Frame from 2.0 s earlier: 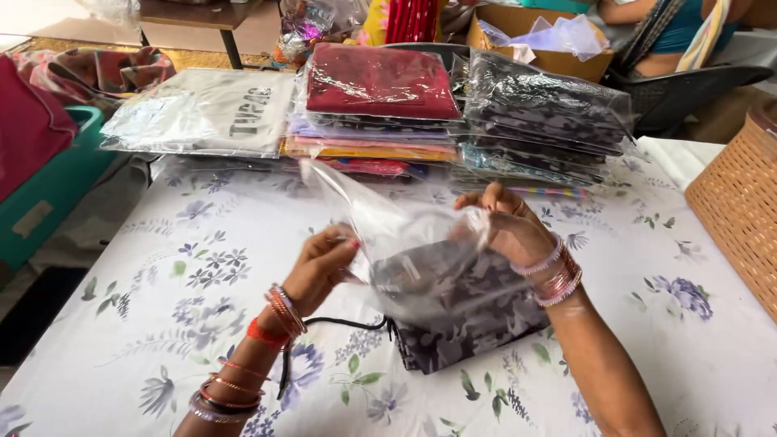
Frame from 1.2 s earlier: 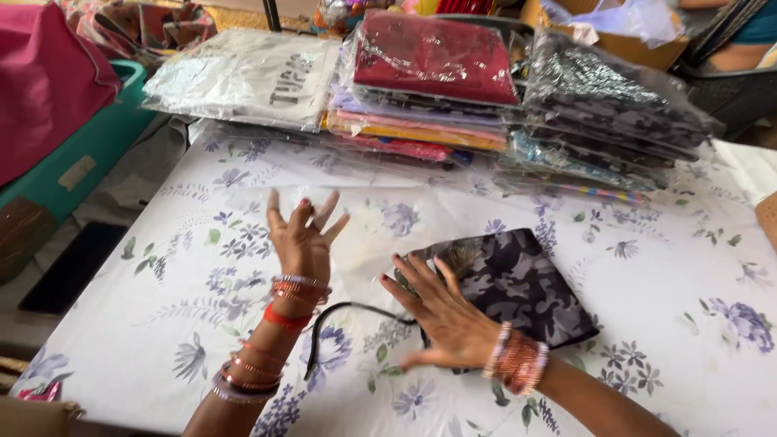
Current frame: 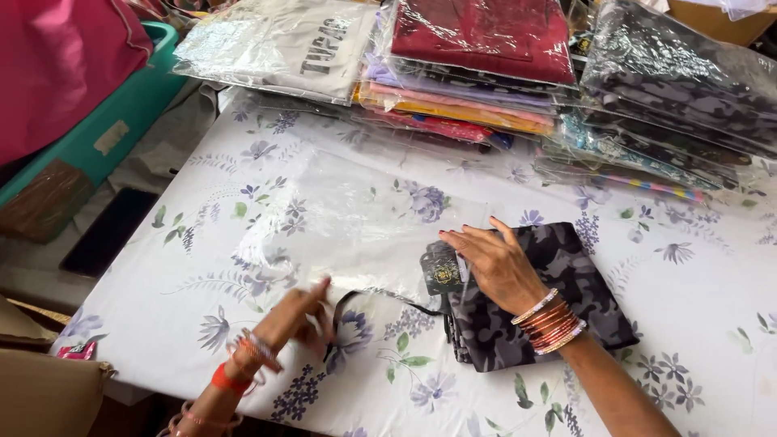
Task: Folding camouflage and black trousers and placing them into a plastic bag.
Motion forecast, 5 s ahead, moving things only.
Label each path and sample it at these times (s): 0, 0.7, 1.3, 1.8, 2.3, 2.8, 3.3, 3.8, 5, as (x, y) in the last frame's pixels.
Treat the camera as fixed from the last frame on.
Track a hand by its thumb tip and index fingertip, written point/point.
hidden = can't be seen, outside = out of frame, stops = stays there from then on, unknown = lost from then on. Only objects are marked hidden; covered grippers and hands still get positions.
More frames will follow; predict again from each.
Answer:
folded camouflage trousers: (534, 295) (534, 295) (551, 306) (610, 369) (621, 359) (598, 343) (598, 334) (597, 333) (594, 345)
clear plastic bag: (358, 231) (358, 231) (358, 231) (358, 231) (358, 231) (358, 231) (333, 225) (375, 246) (376, 241)
left hand: (320, 286)/(325, 305) (566, 283)/(569, 239) (497, 269)/(463, 254) (579, 404)/(548, 379) (633, 432)/(619, 387) (422, 274)/(406, 240) (398, 259)/(389, 252) (425, 275)/(420, 275) (388, 294)/(397, 291)
right hand: (472, 255)/(441, 232) (579, 423)/(567, 386) (525, 360)/(532, 373) (663, 427)/(676, 388) outside/(625, 369) (601, 409)/(621, 380) (602, 409)/(627, 380) (613, 412)/(632, 382) (608, 421)/(623, 385)

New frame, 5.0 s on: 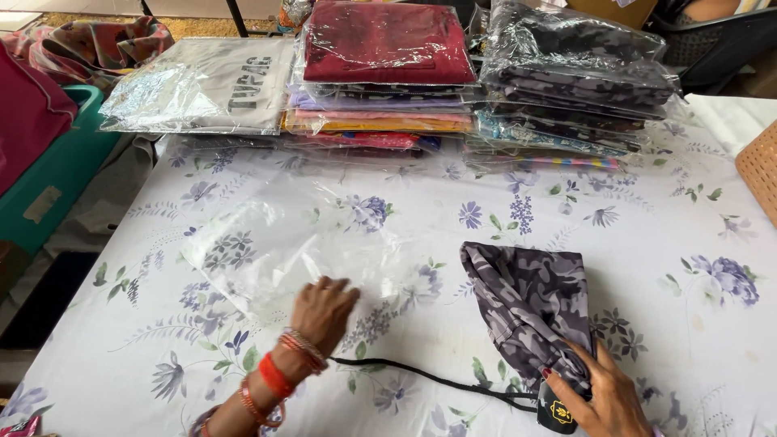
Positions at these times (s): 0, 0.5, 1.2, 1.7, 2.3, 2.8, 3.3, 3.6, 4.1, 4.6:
folded camouflage trousers: (534, 310) (534, 308) (534, 310) (580, 331) (407, 281) (453, 305) (481, 297) (475, 295) (462, 291) (428, 320)
clear plastic bag: (303, 249) (63, 213) (355, 255) (381, 255) (335, 263) (342, 245) (325, 248) (317, 246) (310, 249) (315, 254)
left hand: (340, 301)/(349, 297) (237, 169)/(225, 150) (432, 253)/(443, 251) (416, 252)/(408, 225) (346, 193)/(373, 210) (303, 198)/(304, 197) (402, 283)/(386, 248) (391, 273)/(384, 247) (379, 253)/(377, 248) (397, 262)/(381, 266)
right hand: (555, 375)/(564, 340) (553, 375)/(567, 341) (556, 382)/(567, 349) (616, 374)/(623, 330) (477, 315)/(462, 274) (517, 348)/(517, 311) (544, 346)/(543, 308) (539, 344)/(533, 304) (509, 341)/(498, 302) (506, 367)/(459, 346)

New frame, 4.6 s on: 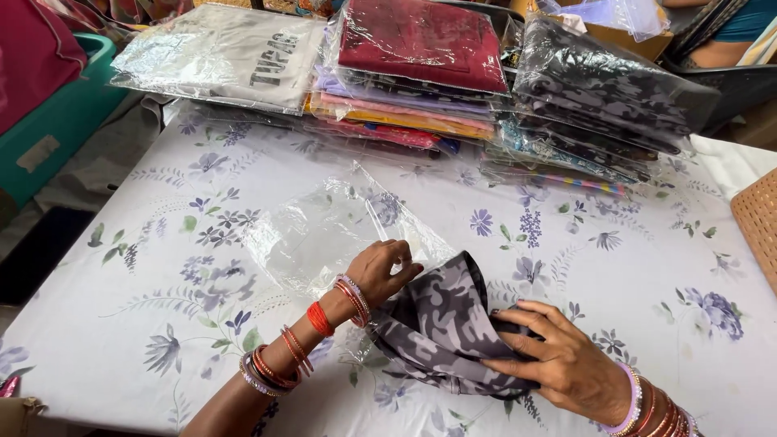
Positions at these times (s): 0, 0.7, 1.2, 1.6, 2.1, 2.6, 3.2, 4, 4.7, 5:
folded camouflage trousers: (452, 330) (450, 328) (463, 311) (459, 305) (478, 339) (399, 292) (385, 286) (375, 289) (383, 298) (386, 295)
clear plastic bag: (340, 249) (339, 242) (346, 239) (353, 233) (387, 290) (390, 286) (379, 286) (385, 288) (381, 299) (387, 301)
left hand: (423, 267)/(404, 269) (408, 262)/(408, 260) (411, 282)/(432, 250) (409, 274)/(438, 246) (476, 375)/(509, 317) (475, 353)/(503, 295) (497, 357)/(522, 313) (461, 339)/(463, 321) (473, 362)/(473, 343) (507, 386)/(514, 351)
right hand: (528, 385)/(484, 360) (524, 388)/(505, 319) (506, 350)/(493, 296) (485, 339)/(477, 285) (565, 403)/(541, 364) (466, 346)/(462, 318) (450, 396)/(443, 355) (444, 323)/(437, 282) (430, 350)/(406, 316) (366, 377)/(343, 328)

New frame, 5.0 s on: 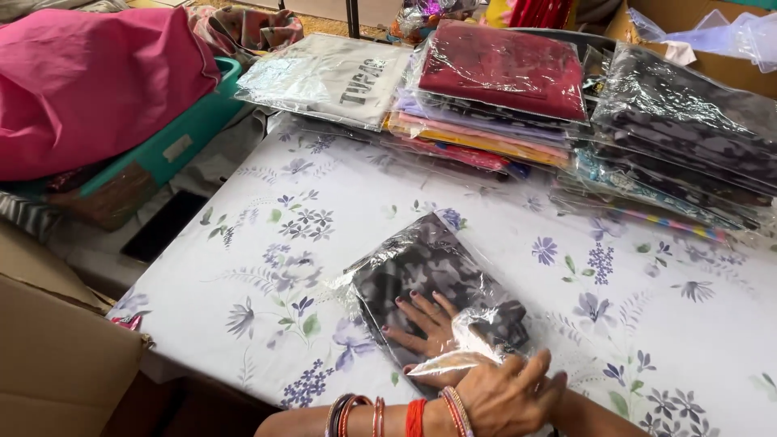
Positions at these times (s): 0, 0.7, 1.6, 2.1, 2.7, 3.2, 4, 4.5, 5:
folded camouflage trousers: (435, 297) (426, 296) (440, 296) (442, 293) (427, 299) (426, 302) (418, 296) (425, 297) (425, 299)
clear plastic bag: (435, 301) (430, 299) (441, 299) (444, 296) (428, 299) (428, 303) (415, 300) (426, 301) (433, 302)
left hand: (545, 406)/(558, 374) (478, 430)/(502, 427) (479, 419)/(502, 391) (489, 420)/(509, 409) (484, 433)/(490, 420) (475, 422)/(487, 418) (480, 431)/(459, 422) (490, 421)/(481, 419) outside/(496, 431)
right hand: (406, 370)/(390, 320) (463, 312)/(447, 281) (516, 413)/(499, 381) (507, 374)/(491, 348) (474, 319)/(458, 296) (505, 398)/(513, 381) (459, 323)/(447, 291) (457, 291)/(435, 265) (451, 291)/(446, 258)

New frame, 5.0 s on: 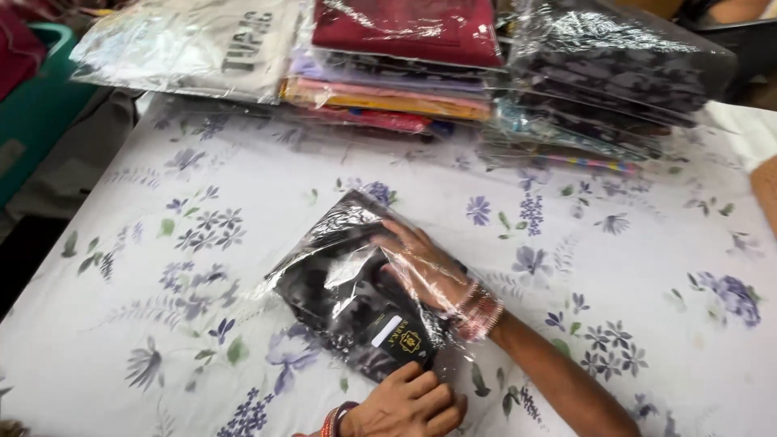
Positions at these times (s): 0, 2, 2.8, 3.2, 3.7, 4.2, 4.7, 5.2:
folded camouflage trousers: (362, 289) (468, 296) (477, 286) (484, 288) (482, 289) (492, 282) (465, 289) (451, 289)
clear plastic bag: (370, 291) (465, 300) (473, 288) (481, 290) (477, 292) (489, 284) (465, 291) (451, 293)
left hand: (451, 425)/(454, 408) (343, 360)/(363, 349) (379, 259)/(370, 232) (373, 283)/(376, 268) (370, 284)/(371, 281) (381, 267)/(385, 265) (368, 237)/(359, 243) (403, 269)/(393, 228)
right hand: (389, 268)/(377, 236) (509, 401)/(511, 348) (494, 413)/(488, 394) outside/(477, 412) (491, 414)/(482, 414) (533, 403)/(523, 394) (437, 420)/(422, 392) (491, 303)/(490, 262)

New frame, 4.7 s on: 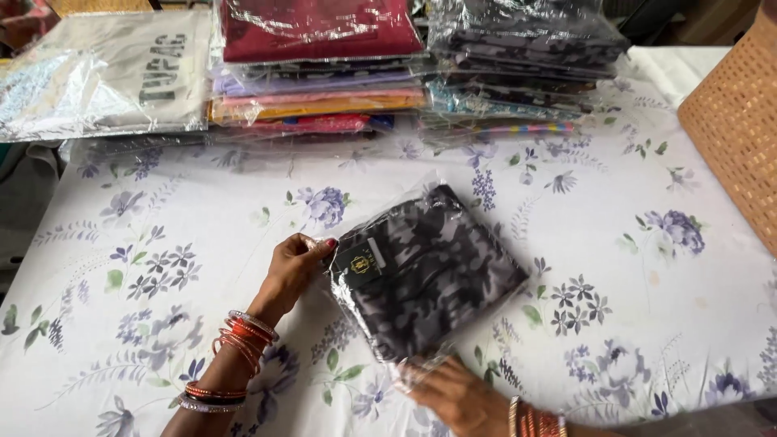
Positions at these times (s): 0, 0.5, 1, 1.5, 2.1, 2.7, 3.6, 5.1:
folded camouflage trousers: (427, 273) (411, 277) (415, 268) (407, 253) (161, 202) (109, 41) (123, 33) (123, 33)
clear plastic bag: (427, 276) (411, 280) (414, 266) (407, 253) (161, 202) (109, 41) (123, 33) (123, 33)
left hand: (326, 243)/(319, 250) (363, 267)/(344, 230) (371, 339)/(340, 294) (347, 315)/(340, 285) (71, 231)/(59, 191) (68, 77)/(43, 55) (186, 103)/(170, 61) unknown
right hand: (424, 405)/(406, 382) (452, 281)/(445, 243) (481, 241)/(480, 212) (469, 254)/(458, 228) (233, 209)/(229, 154) (157, 61)/(157, 30) (344, 265)/(329, 250) (397, 237)/(381, 214)

